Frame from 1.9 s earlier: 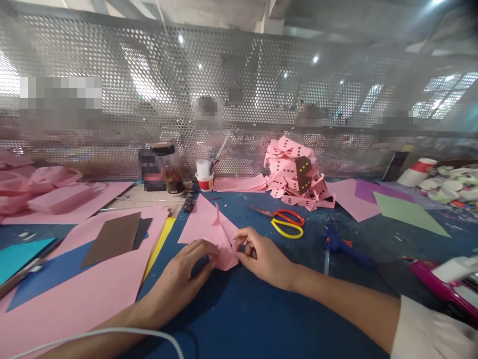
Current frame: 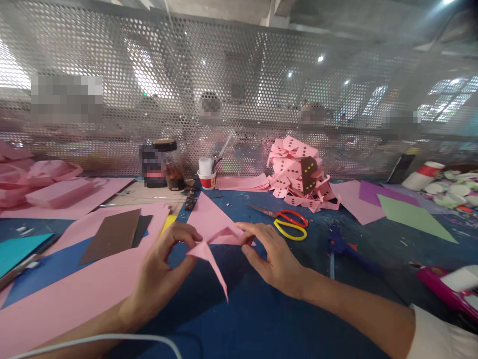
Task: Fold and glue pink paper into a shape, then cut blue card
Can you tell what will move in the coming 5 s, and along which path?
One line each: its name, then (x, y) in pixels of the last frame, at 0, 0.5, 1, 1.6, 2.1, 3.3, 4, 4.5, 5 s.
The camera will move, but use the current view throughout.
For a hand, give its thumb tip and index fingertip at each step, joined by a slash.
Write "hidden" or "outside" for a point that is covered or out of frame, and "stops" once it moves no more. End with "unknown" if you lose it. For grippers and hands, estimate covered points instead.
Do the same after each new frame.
pink paper glasses: (214, 244) (228, 263) (239, 257) (224, 238) (224, 235) (215, 219) (222, 276) (225, 288) (227, 289)
left hand: (197, 249)/(193, 249) (205, 283)/(223, 285) (211, 247)/(218, 233) (205, 237)/(201, 238) (209, 238)/(204, 240) (192, 221)/(191, 224) (201, 261)/(206, 265) (204, 272)/(206, 279) (205, 274)/(208, 283)
right hand: (248, 247)/(237, 227) (238, 254)/(226, 254) (251, 248)/(239, 233) (246, 247)/(241, 245) (254, 236)/(248, 226) (253, 232)/(248, 222) (254, 230)/(247, 230) (244, 246)/(239, 238) (242, 241)/(238, 234)

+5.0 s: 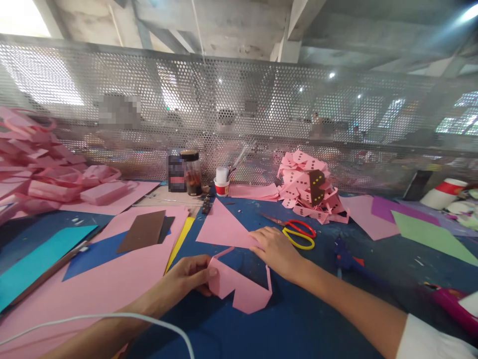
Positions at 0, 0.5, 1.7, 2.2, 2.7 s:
pink paper triangle: (223, 227) (223, 227) (229, 223) (214, 204) (174, 192)
left hand: (221, 268)/(222, 278) (218, 261)/(213, 283) (221, 247)/(220, 239) (202, 218)/(199, 224) (157, 201)/(158, 202)
right hand: (252, 245)/(249, 238) (254, 245)/(249, 242) (250, 236)/(247, 231) (254, 233)/(250, 230) (252, 237)/(249, 235)

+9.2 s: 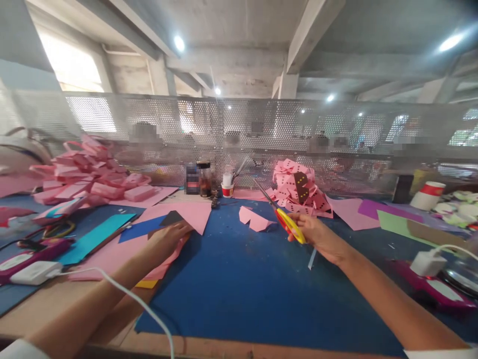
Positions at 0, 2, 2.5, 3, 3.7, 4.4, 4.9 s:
red and yellow scissors: (284, 218) (280, 235) (280, 236) (280, 236) (296, 221) (296, 225) (290, 232)
dark blue card: (140, 229) hidden (139, 237) (139, 224) (214, 201) (249, 239) (247, 245)
brown card: (163, 234) (177, 238) stops
right hand: (290, 230)/(285, 219) (275, 245)/(275, 242) (275, 246)/(275, 241) (275, 247)/(276, 242) (285, 227)/(284, 226) (281, 227)/(283, 232) (276, 233)/(279, 239)

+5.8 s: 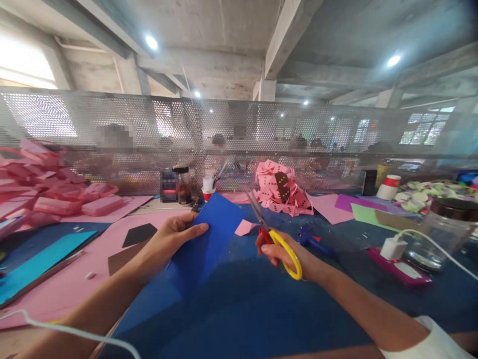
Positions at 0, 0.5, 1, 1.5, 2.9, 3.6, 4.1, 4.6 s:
right hand: (260, 249)/(260, 248) (262, 253)/(271, 254) (263, 248)/(270, 250) (263, 246)/(269, 247) (264, 246)/(268, 246) (265, 248)/(271, 250) stops

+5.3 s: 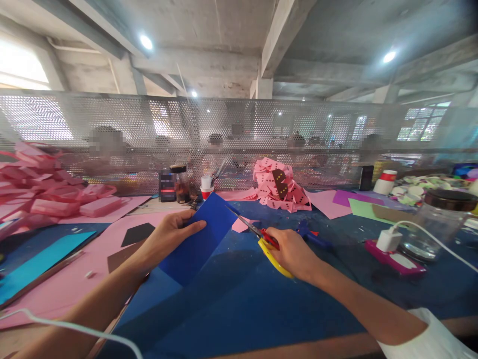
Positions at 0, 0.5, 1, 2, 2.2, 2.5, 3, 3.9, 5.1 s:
dark blue card: (200, 238) (200, 239) (199, 240) (197, 250) (197, 251) (196, 255) (196, 260) stops
left hand: (209, 223)/(206, 227) (210, 224)/(206, 228) (208, 223)/(206, 227) (210, 227)/(206, 234) (210, 229)/(206, 234) (211, 233)/(210, 235) (214, 237)/(211, 238) stops

